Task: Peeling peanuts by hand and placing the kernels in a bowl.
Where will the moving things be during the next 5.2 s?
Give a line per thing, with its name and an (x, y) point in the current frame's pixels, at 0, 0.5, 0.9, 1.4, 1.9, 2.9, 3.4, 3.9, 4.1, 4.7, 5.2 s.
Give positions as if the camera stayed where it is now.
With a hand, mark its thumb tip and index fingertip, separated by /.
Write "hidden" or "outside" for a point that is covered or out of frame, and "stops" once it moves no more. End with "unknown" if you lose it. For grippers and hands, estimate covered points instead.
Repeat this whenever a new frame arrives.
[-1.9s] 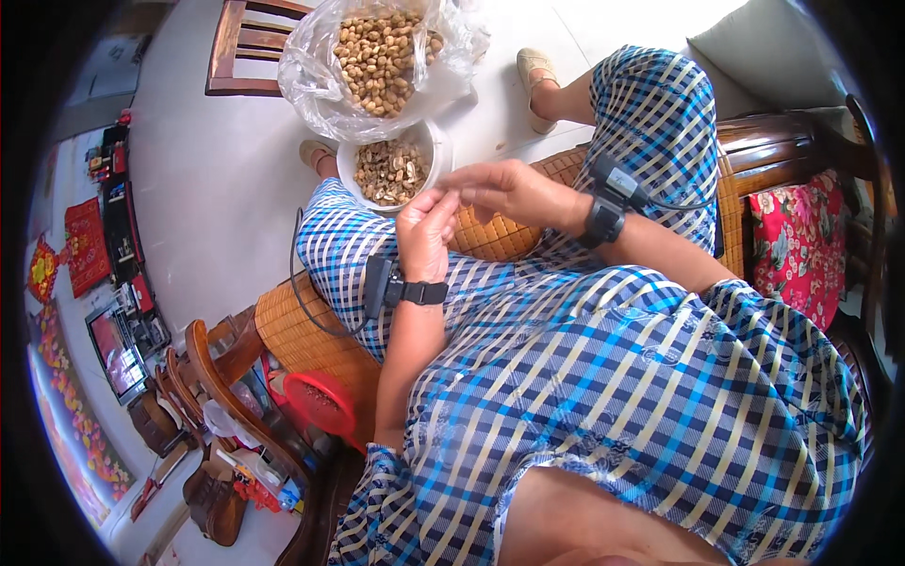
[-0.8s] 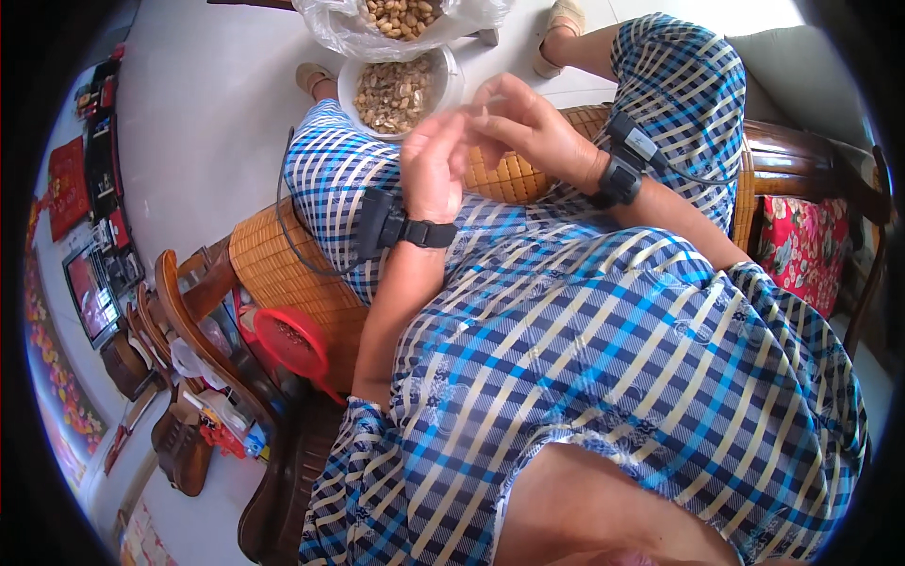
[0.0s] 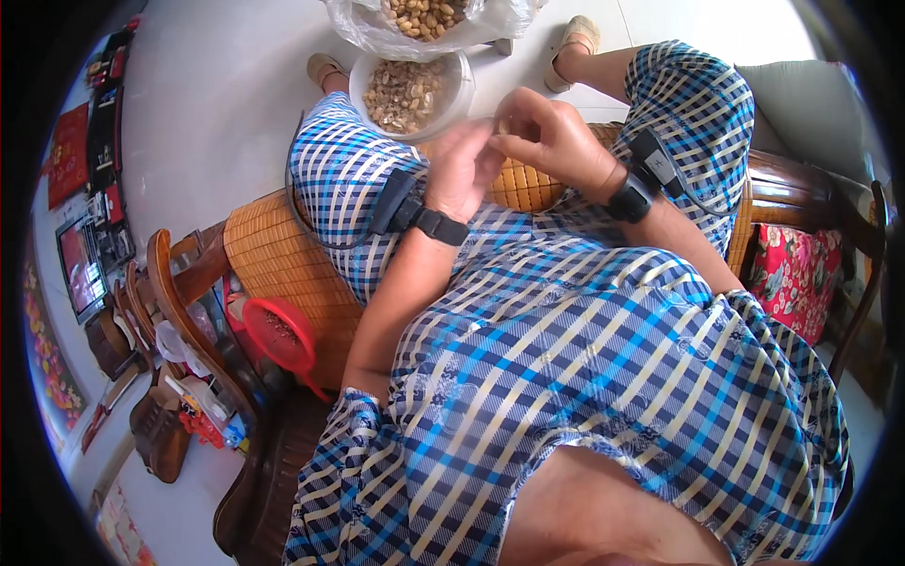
left hand: (483, 122)/(496, 122) (476, 122)/(490, 121) (472, 131)/(486, 124) (487, 131)/(500, 133) (501, 104)/(517, 101) (499, 79)/(511, 75) (483, 110)/(500, 109) (468, 99)/(517, 121) (484, 93)/(529, 115) (507, 89)/(530, 97) (521, 98)/(538, 105)
right hand: (502, 139)/(506, 122) (497, 142)/(502, 120) (496, 138)/(499, 117) (481, 48)/(480, 46) (534, 79)/(536, 75) (505, 62)/(505, 67) (475, 92)/(468, 90) outside outside outside outside

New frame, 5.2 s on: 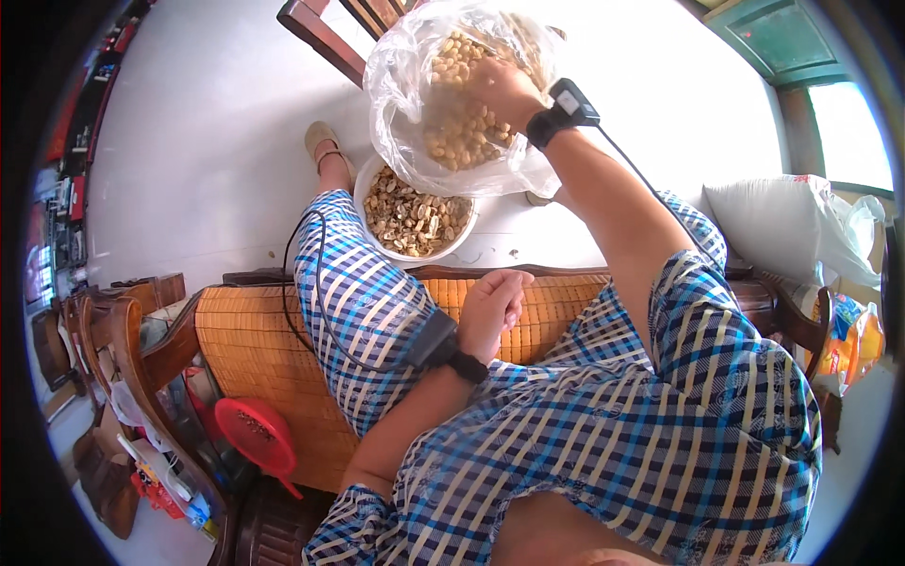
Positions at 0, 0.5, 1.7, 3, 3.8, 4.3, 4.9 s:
tan peanut pod: hidden (526, 250) (518, 297) (730, 143) (613, 156) (581, 162) (581, 167)
left hand: (518, 277)/(530, 282) (507, 279)/(515, 279) (511, 296)/(513, 286) (512, 282)/(524, 278) (534, 221)/(540, 223) (530, 232)/(536, 235) (527, 226)/(534, 233)
right hand: (476, 86)/(475, 76) (543, 249)/(533, 246) (525, 296)/(522, 285) (737, 152)/(726, 137) (581, 167)/(579, 166) stops

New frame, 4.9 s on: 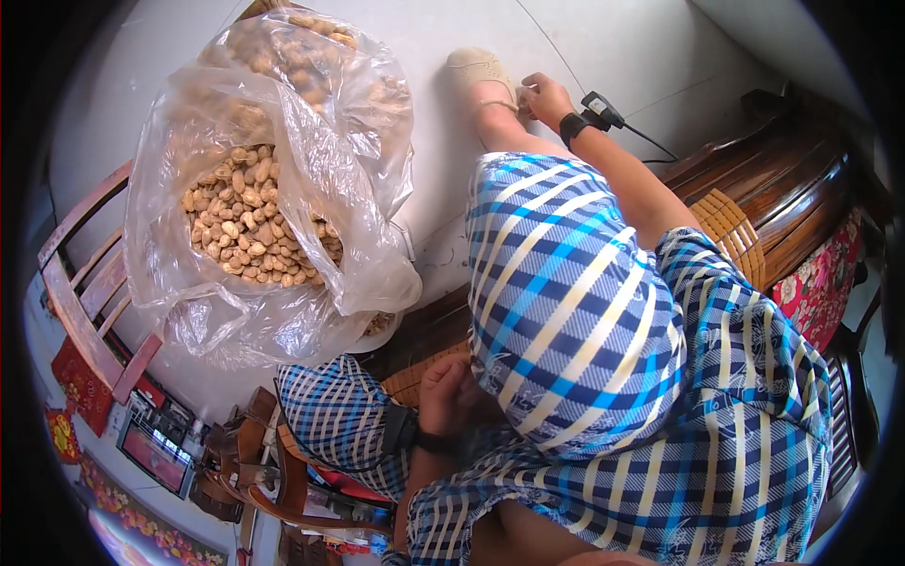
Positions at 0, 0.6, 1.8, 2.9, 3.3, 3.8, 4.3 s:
tan peanut pod: (523, 92) hidden (719, 471) (446, 509) (447, 507) (446, 512) (440, 507)
left hand: (457, 362)/(472, 357) (462, 360)/(473, 351) (462, 463)/(482, 455) (437, 506)/(441, 496) (442, 510)/(444, 499) (437, 511)/(441, 506) (437, 504)/(442, 503)
right hand: (523, 89)/(525, 84) (494, 86)/(492, 81) (769, 479)/(715, 452) (447, 524)/(439, 508) (452, 517)/(441, 501) (446, 522)/(441, 506) (440, 516)/(435, 502)

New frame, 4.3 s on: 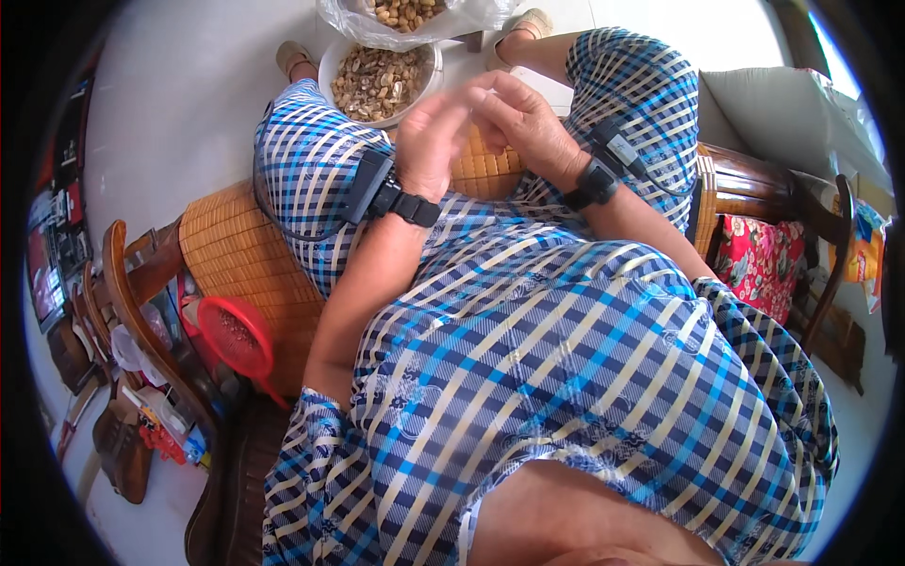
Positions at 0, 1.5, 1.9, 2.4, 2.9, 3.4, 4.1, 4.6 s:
tan peanut pod: (477, 93) (462, 82) (454, 82) (452, 85) (448, 91) hidden hidden hidden
tan peanut pod: hidden hidden hidden hidden hidden hidden (472, 98) (460, 112)
left hand: (465, 99)/(474, 100) (449, 88)/(454, 91) (460, 97)/(467, 94) (453, 91)/(458, 92) (449, 99)/(454, 100) (458, 105)/(458, 108) (161, 204)/(159, 201) (194, 376)/(193, 350)
right hand: (475, 94)/(464, 98) (466, 80)/(460, 83) (461, 82)/(459, 84) (454, 85)/(454, 89) (453, 91)/(464, 92) (466, 92)/(468, 94) (468, 101)/(460, 120) (454, 116)/(448, 136)

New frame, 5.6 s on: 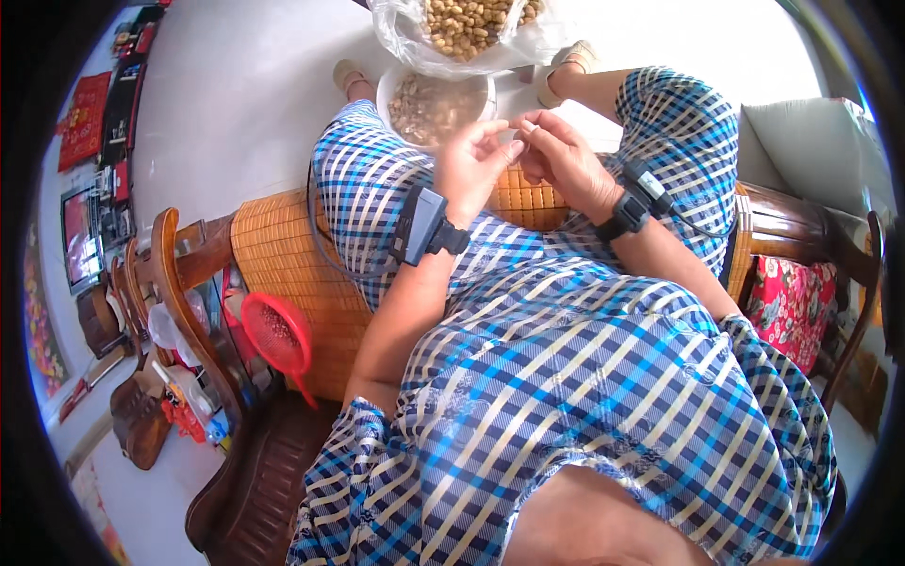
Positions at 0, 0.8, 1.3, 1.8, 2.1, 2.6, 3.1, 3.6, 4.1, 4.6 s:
left hand: (515, 141)/(511, 132) (519, 146)/(526, 143) (506, 135)/(514, 131) (521, 136)/(522, 128) (510, 138)/(514, 134) (506, 138)/(512, 133) (522, 148)/(520, 137) (516, 136)/(517, 130) (515, 137)/(518, 123) (527, 132)/(528, 129)

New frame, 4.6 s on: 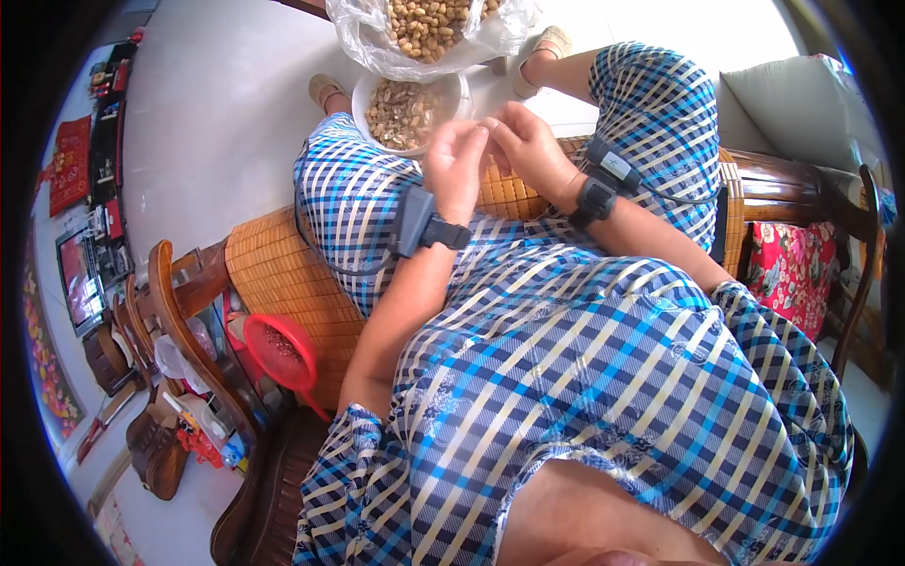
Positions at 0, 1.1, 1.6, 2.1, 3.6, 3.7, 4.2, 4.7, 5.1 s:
left hand: (484, 131)/(486, 127) (494, 133)/(489, 132) (482, 127)/(490, 134) (480, 128)/(488, 135) (483, 113)/(497, 113) (481, 116)/(494, 116) (472, 139)/(495, 143) stops
right hand: (485, 124)/(486, 130) (501, 129)/(496, 137) (489, 128)/(496, 127) (491, 124)/(498, 126) (503, 142)/(504, 122) (493, 145)/(500, 128) (473, 161)/(487, 152) (493, 133)/(495, 135) (489, 131)/(495, 137)

